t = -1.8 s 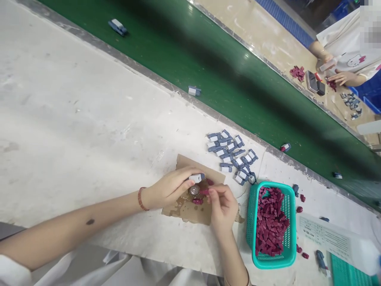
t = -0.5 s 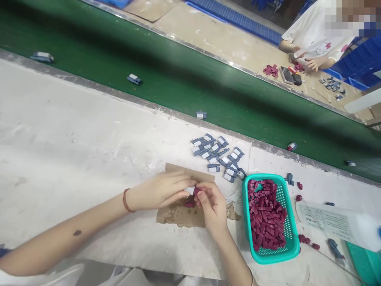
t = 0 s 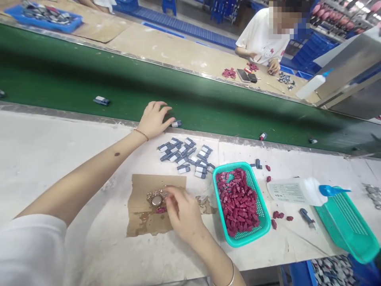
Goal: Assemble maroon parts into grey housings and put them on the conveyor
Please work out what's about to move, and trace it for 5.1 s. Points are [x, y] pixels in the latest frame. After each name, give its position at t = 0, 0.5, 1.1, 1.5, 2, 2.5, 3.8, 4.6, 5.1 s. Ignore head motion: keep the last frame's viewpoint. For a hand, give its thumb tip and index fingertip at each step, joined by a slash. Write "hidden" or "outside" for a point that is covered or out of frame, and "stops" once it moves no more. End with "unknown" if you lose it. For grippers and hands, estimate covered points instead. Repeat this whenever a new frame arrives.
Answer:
grey housing: [203, 159] [246, 130] stops
grey housing: [176, 124] [178, 134] [151, 177] [156, 179] [156, 178] [159, 190] hidden [178, 118] [178, 118]
grey housing: [101, 100] [101, 100] [101, 100] [101, 100] [101, 100] [101, 100] [101, 100] [179, 140] [142, 174]
maroon plastic part: [160, 148] [170, 116] stops
maroon plastic part: hidden hidden [206, 176] [137, 193] [133, 194] [145, 183] hidden [177, 124] [177, 124]
left hand: [174, 119]/[173, 113] [180, 131]/[175, 130] [137, 183]/[143, 175] [139, 181]/[143, 179] [140, 181]/[146, 176] [144, 190]/[153, 187] unknown
right hand: [169, 197]/[160, 192] [234, 183]/[226, 178] [211, 175]/[207, 175] [153, 193]/[149, 197] [152, 195]/[148, 200] [158, 181]/[157, 183] [165, 199]/[156, 196] [235, 188]/[235, 192] [195, 187]/[190, 174]

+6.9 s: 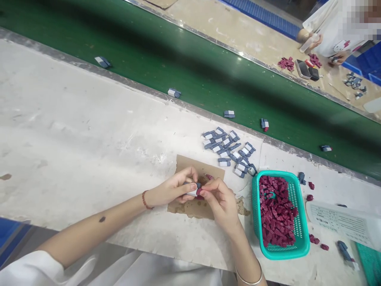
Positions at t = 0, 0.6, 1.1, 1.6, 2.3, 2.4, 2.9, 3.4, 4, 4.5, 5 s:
grey housing: [194, 190] [209, 188] [223, 104] [263, 121] stops
grey housing: [229, 114] [229, 114] [229, 114] [229, 114] [299, 147] [296, 160] [212, 179] [184, 169] [182, 165] [181, 168] [191, 181]
maroon plastic part: [199, 191] [218, 194] [231, 103] [272, 120] stops
maroon plastic part: hidden hidden hidden hidden hidden hidden [284, 202] [200, 185] [203, 185] [212, 182] [200, 183]
left hand: [199, 182]/[192, 183] [211, 182]/[202, 179] [217, 109]/[217, 103] [233, 134]/[229, 130] [278, 141]/[272, 138] [274, 151]/[261, 148] [205, 174]/[201, 166] [197, 172]/[190, 167] [193, 170]/[191, 165] [196, 175]/[196, 174] [198, 183]/[196, 184]
right hand: [201, 190]/[202, 193] [208, 188]/[207, 189] [231, 187]/[229, 175] [224, 200]/[217, 187] [300, 206]/[294, 201] [291, 201]/[289, 198] [287, 194]/[281, 196] [201, 184]/[202, 193] [207, 182]/[208, 190] [219, 176]/[221, 185] [207, 181]/[209, 186]

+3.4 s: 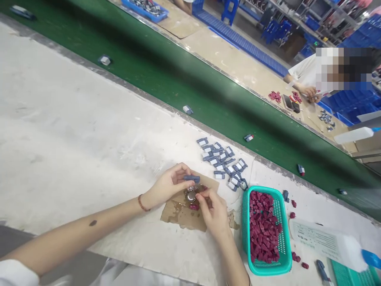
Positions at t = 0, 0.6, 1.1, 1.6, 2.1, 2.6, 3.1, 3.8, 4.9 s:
grey housing: [191, 178] [186, 178] [185, 182] [189, 194] [186, 195] [172, 190] [207, 121] [281, 155] [281, 155]
grey housing: [188, 110] [188, 110] [188, 110] [188, 110] [188, 110] [188, 110] [188, 110] [260, 157] [194, 185]
maroon plastic part: [197, 195] [199, 198] [209, 196] [198, 197] [191, 195] [177, 190] [212, 123] [284, 159] [284, 159]
left hand: [196, 182]/[189, 176] [193, 180]/[191, 175] [196, 184]/[194, 184] [195, 193]/[192, 194] [196, 196]/[189, 200] [196, 198]/[189, 201] [233, 139]/[231, 135] [252, 157]/[247, 150] [192, 187]/[192, 178]
right hand: [198, 194]/[197, 202] [204, 192]/[204, 200] [215, 187]/[216, 196] [206, 190]/[206, 196] [196, 191]/[196, 199] [202, 196]/[199, 199] [207, 215]/[199, 207] [270, 215]/[262, 210] [211, 188]/[215, 195]

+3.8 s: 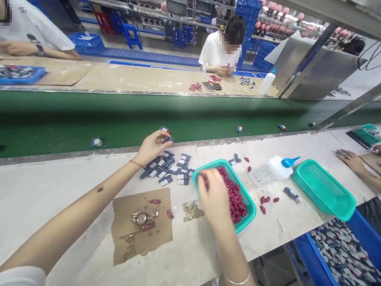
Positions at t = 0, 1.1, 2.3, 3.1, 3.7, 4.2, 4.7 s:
grey housing: [167, 140] [139, 202] [136, 212] [118, 218] [132, 155] [160, 136] [160, 136]
grey housing: [96, 142] [96, 142] [96, 142] [96, 142] [96, 142] [132, 147] [164, 152]
maroon plastic part: hidden [118, 198] [115, 203] [112, 211] [139, 154] [151, 145] [163, 136]
left hand: [172, 143]/[170, 141] [99, 206]/[111, 198] [125, 213]/[132, 211] [123, 217]/[128, 221] [140, 157]/[141, 155] [189, 139]/[194, 137] [165, 135]/[173, 149]
right hand: [199, 179]/[193, 179] [131, 194]/[146, 196] [129, 193]/[140, 202] [125, 205]/[130, 221] [138, 206]/[136, 218] [144, 209]/[143, 219] [205, 173]/[204, 176]

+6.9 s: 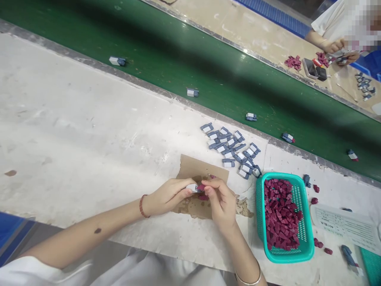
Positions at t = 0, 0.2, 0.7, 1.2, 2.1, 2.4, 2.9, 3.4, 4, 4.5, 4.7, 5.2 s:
grey housing: [192, 188] [192, 189] [193, 194] [210, 102] [261, 111] stops
grey housing: [251, 117] [251, 117] [251, 117] [251, 117] [324, 156] [328, 161] [313, 215] [205, 180] [189, 167] [195, 177] [194, 188] [194, 191]
maroon plastic part: [201, 188] [197, 188] [204, 195] [221, 102] [262, 107] stops
maroon plastic part: hidden hidden hidden hidden hidden hidden hidden [276, 200] [195, 184] [209, 184] [208, 187] [202, 189]
left hand: [194, 188]/[191, 197] [194, 188]/[187, 198] [196, 193]/[184, 202] [216, 107]/[211, 108] [292, 148]/[295, 140] [296, 151]/[298, 150] [250, 169]/[226, 160] [203, 181]/[196, 170] [197, 173]/[198, 169] [196, 176]/[201, 185] [198, 183]/[193, 198] [199, 187]/[189, 200]
right hand: [206, 186]/[198, 184] [202, 186]/[194, 187] [201, 194]/[196, 202] [225, 192]/[215, 187] [198, 206]/[200, 206] [205, 205]/[208, 209] [292, 207]/[285, 201] [263, 195]/[262, 194] [204, 191]/[197, 191] [214, 188]/[213, 188] [214, 189]/[214, 190] [207, 192]/[208, 194]

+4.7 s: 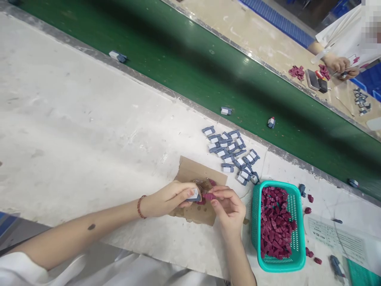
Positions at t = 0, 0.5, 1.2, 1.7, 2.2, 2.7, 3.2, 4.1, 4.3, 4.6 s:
grey housing: [193, 195] [193, 198] [201, 201] [250, 128] [279, 139] stops
grey housing: [226, 111] [226, 111] [226, 111] [226, 111] [315, 161] [306, 193] [197, 183] [201, 186] [200, 193] [200, 200]
maroon plastic part: [208, 196] [202, 198] [213, 206] [262, 133] [285, 138] stops
maroon plastic part: hidden hidden hidden hidden hidden [291, 223] [203, 194] [208, 190] [210, 193] [207, 199]
left hand: [197, 189]/[190, 203] [198, 193]/[186, 204] [199, 199]/[190, 208] [235, 124]/[234, 118] [274, 147]/[276, 142] [252, 158]/[252, 152] [190, 173]/[194, 165] [198, 187]/[194, 189] [198, 193]/[192, 197] [199, 200]/[192, 205]
right hand: [213, 196]/[213, 197] [205, 199]/[206, 200] [205, 201]/[204, 205] [233, 218]/[223, 209] [276, 217]/[271, 210] [290, 225]/[286, 213] [206, 196]/[198, 196] [211, 194]/[202, 192] [214, 196]/[209, 194] [210, 201]/[206, 200]

